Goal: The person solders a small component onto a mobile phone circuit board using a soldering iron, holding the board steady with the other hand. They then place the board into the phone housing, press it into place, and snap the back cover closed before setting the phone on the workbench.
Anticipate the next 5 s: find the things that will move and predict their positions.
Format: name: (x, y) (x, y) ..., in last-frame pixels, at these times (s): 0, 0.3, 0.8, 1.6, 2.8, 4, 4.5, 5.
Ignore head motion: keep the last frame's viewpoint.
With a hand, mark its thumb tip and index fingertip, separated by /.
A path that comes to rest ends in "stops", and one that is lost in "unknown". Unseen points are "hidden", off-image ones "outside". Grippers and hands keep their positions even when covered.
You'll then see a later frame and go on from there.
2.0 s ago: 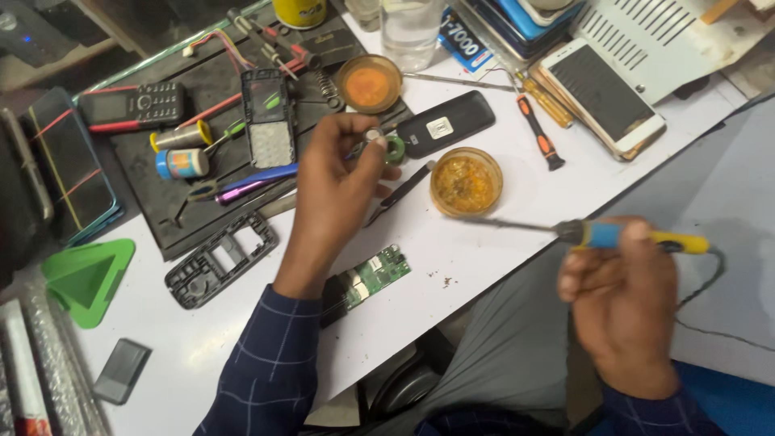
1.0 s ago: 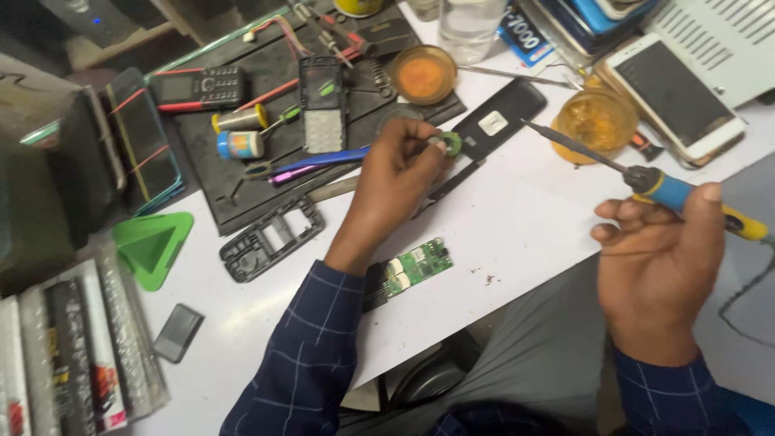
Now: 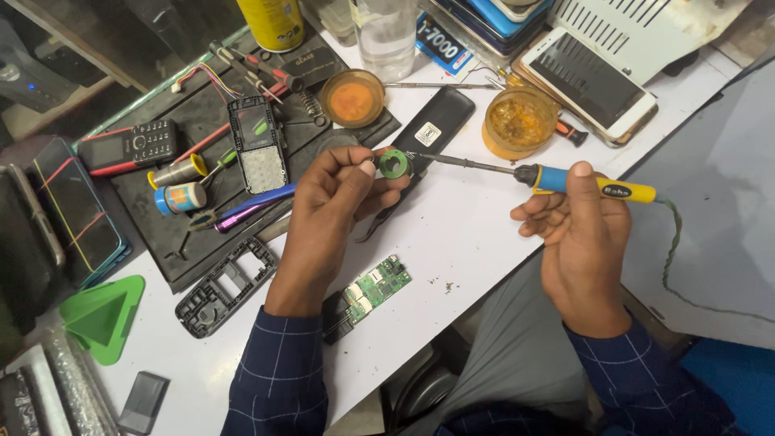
blue and yellow soldering iron: (542, 177) (543, 179) (541, 181) (542, 181) (560, 186) (563, 255) (569, 255) (580, 271)
green solder wire spool: (392, 163) (394, 166) (394, 167) (393, 168) (381, 171) (380, 194) stops
left hand: (363, 163)/(372, 158) (364, 166)/(374, 160) (363, 166)/(373, 160) (364, 168)/(373, 162) (366, 168)/(360, 155) (334, 331)/(315, 324) (330, 328)/(310, 321) (343, 333)/(322, 325)
right hand: (589, 169)/(547, 186) (588, 170)/(548, 188) (589, 173)/(546, 192) (589, 171)/(550, 193) (613, 177)/(567, 195) (565, 274)/(561, 272) (564, 274)/(564, 271) (568, 275)/(571, 273)

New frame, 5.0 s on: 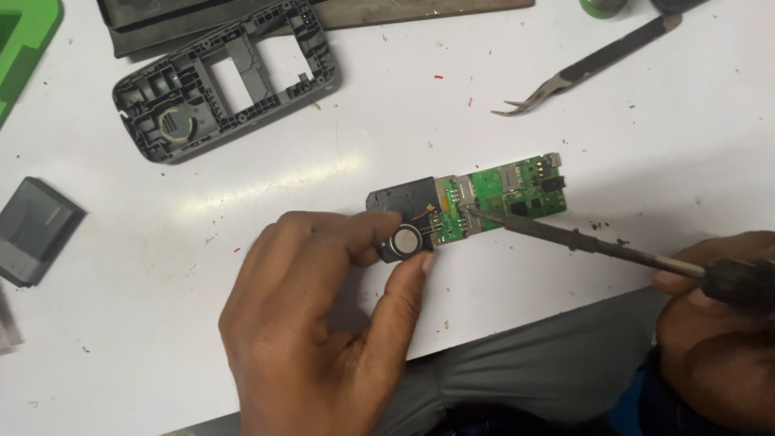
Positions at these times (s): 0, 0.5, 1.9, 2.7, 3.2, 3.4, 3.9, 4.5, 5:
blue and yellow soldering iron: (727, 281) (719, 302) (694, 303) (685, 302) (683, 305) (688, 305) (717, 302) (697, 287) (684, 287)
left hand: (421, 259)/(388, 231) (424, 260)/(392, 238) (413, 258)/(386, 230) (415, 257)/(390, 236) (412, 254)/(387, 233) (412, 254)/(387, 233) (410, 256)/(385, 235) (409, 257)/(383, 230) (403, 259)/(382, 226)
right hand: (706, 280)/(703, 276) (695, 279)/(698, 277) (667, 289)/(676, 283) (662, 294)/(674, 289) (662, 300)/(676, 286) (666, 293)/(679, 278) (697, 288)/(698, 270) (691, 268)/(674, 256) (692, 263)/(666, 255)

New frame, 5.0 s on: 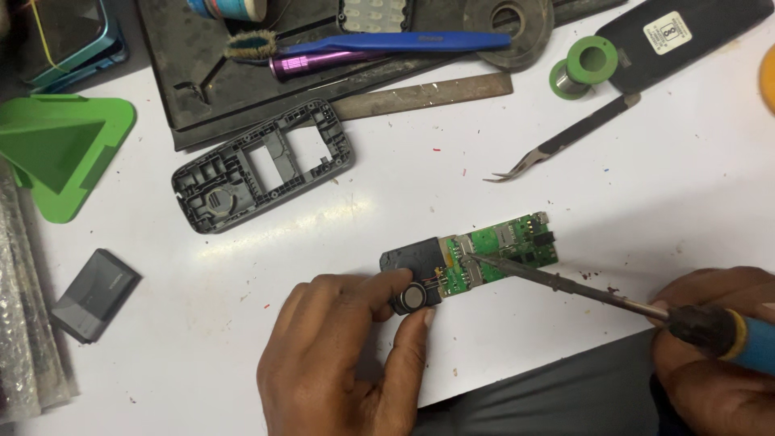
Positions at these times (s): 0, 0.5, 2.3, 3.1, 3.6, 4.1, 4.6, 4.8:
blue and yellow soldering iron: (708, 328) (691, 333) hidden (699, 353) (705, 358) (705, 357) (713, 349) (722, 347)
green phone circuit board: (470, 257) (474, 259) (486, 258) (485, 259) stops
small round speaker: (413, 297) (415, 293) (445, 309) (443, 312) (441, 321) stops
left hand: (420, 316)/(400, 287) (421, 313)/(401, 277) (454, 322)/(439, 289) (450, 331)/(439, 295) (446, 338)/(430, 299) (444, 344)/(430, 305) stops
right hand: (713, 304)/(686, 295) (689, 312)/(685, 311) unknown

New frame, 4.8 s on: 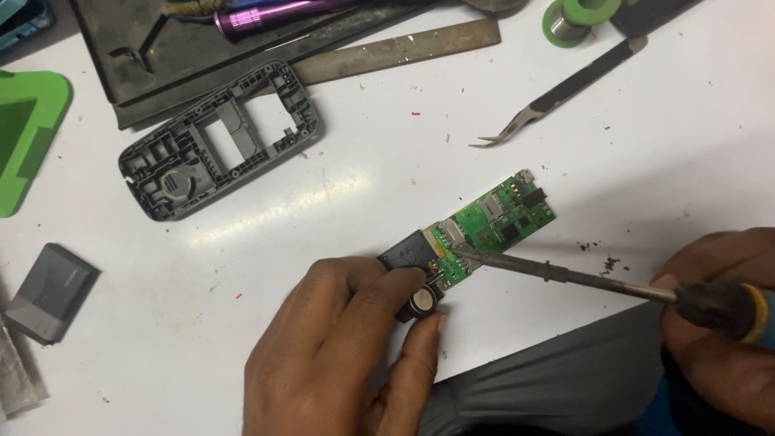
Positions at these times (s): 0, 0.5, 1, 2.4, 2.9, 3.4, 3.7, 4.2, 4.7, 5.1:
blue and yellow soldering iron: (717, 306) (716, 315) (698, 317) (699, 315) (739, 304) (708, 312) (703, 312) (695, 308) (699, 308) (730, 304)
right hand: (673, 303)/(683, 296) (692, 309)/(695, 289) (688, 291)/(689, 282) (690, 297)/(695, 299) (697, 287)/(700, 290) (694, 283)/(698, 284) (687, 278)/(690, 281) (695, 276)/(697, 276) (701, 273)/(703, 273) (710, 269)/(709, 271)

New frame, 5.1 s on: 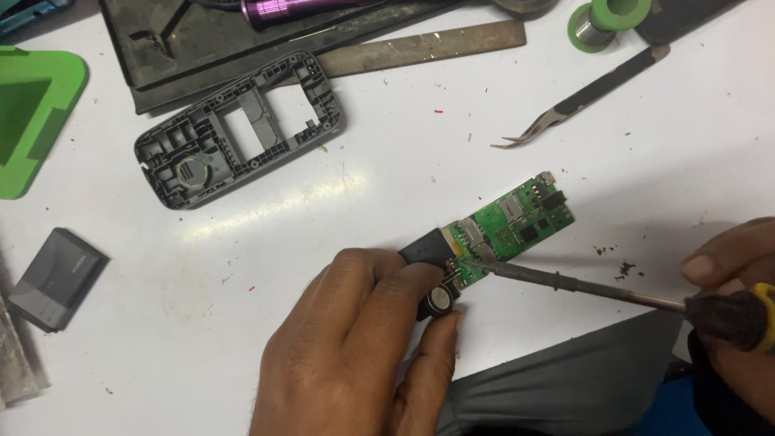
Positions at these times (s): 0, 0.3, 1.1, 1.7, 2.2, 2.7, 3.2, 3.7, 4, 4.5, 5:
blue and yellow soldering iron: (729, 317) (730, 313) outside outside outside outside outside outside outside outside (761, 190)
green solder wire spool: (607, 21) (607, 21) (607, 21) (607, 21) (637, 20) (643, 34) (642, 37) (629, 33) (613, 6) (601, 19) (601, 19)
green phone circuit board: (486, 237) (485, 236) (486, 236) (504, 249) (504, 249) (504, 249) (504, 249) (504, 249) (504, 249) (486, 243) (481, 240)
left hand: (446, 325)/(430, 286) (446, 324)/(429, 288) (459, 326)/(418, 262) (613, 38)/outside (668, 46)/(655, 1) (673, 64)/(662, 14) (666, 71)/(667, 14) (645, 63)/(644, 10) (622, 0)/outside (450, 335)/(411, 278) (439, 325)/(423, 294)
right hand: (709, 282)/(708, 284) (713, 276)/(710, 278) outside/(769, 254) outside outside outside outside outside outside outside/(740, 260) (763, 258)/(730, 264)

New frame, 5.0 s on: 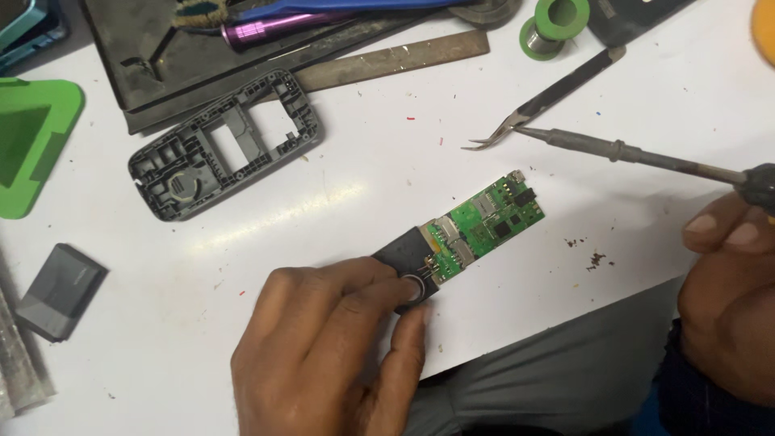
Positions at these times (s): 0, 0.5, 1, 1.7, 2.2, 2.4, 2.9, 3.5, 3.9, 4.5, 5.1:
blue and yellow soldering iron: (741, 179) (734, 183) (733, 187) (732, 186) (730, 187) (729, 187) (732, 205) (731, 241) (724, 297) (693, 351) (683, 352)
small round speaker: (412, 288) (418, 298) (426, 302) (435, 306) (436, 304) (434, 302) (431, 302) (424, 299) (426, 298) stops
left hand: (421, 316)/(404, 287) (422, 314)/(409, 283) (436, 311)/(418, 291) (445, 314)/(429, 290) (445, 315)/(430, 290) (445, 316)/(428, 289) (439, 319)/(424, 285) (432, 316)/(411, 299) (430, 313)/(410, 298) (430, 310)/(413, 288) (431, 309)/(414, 291)
right hand: (748, 246)/(717, 253) (736, 250)/(715, 254) (720, 252)/(707, 240) (712, 256)/(701, 243) (707, 261)/(698, 250) (705, 263)/(696, 252) (701, 268)/(692, 259) (688, 280)/(680, 272) (669, 282)/(662, 274) (650, 302)/(651, 302) (661, 323)/(674, 325)

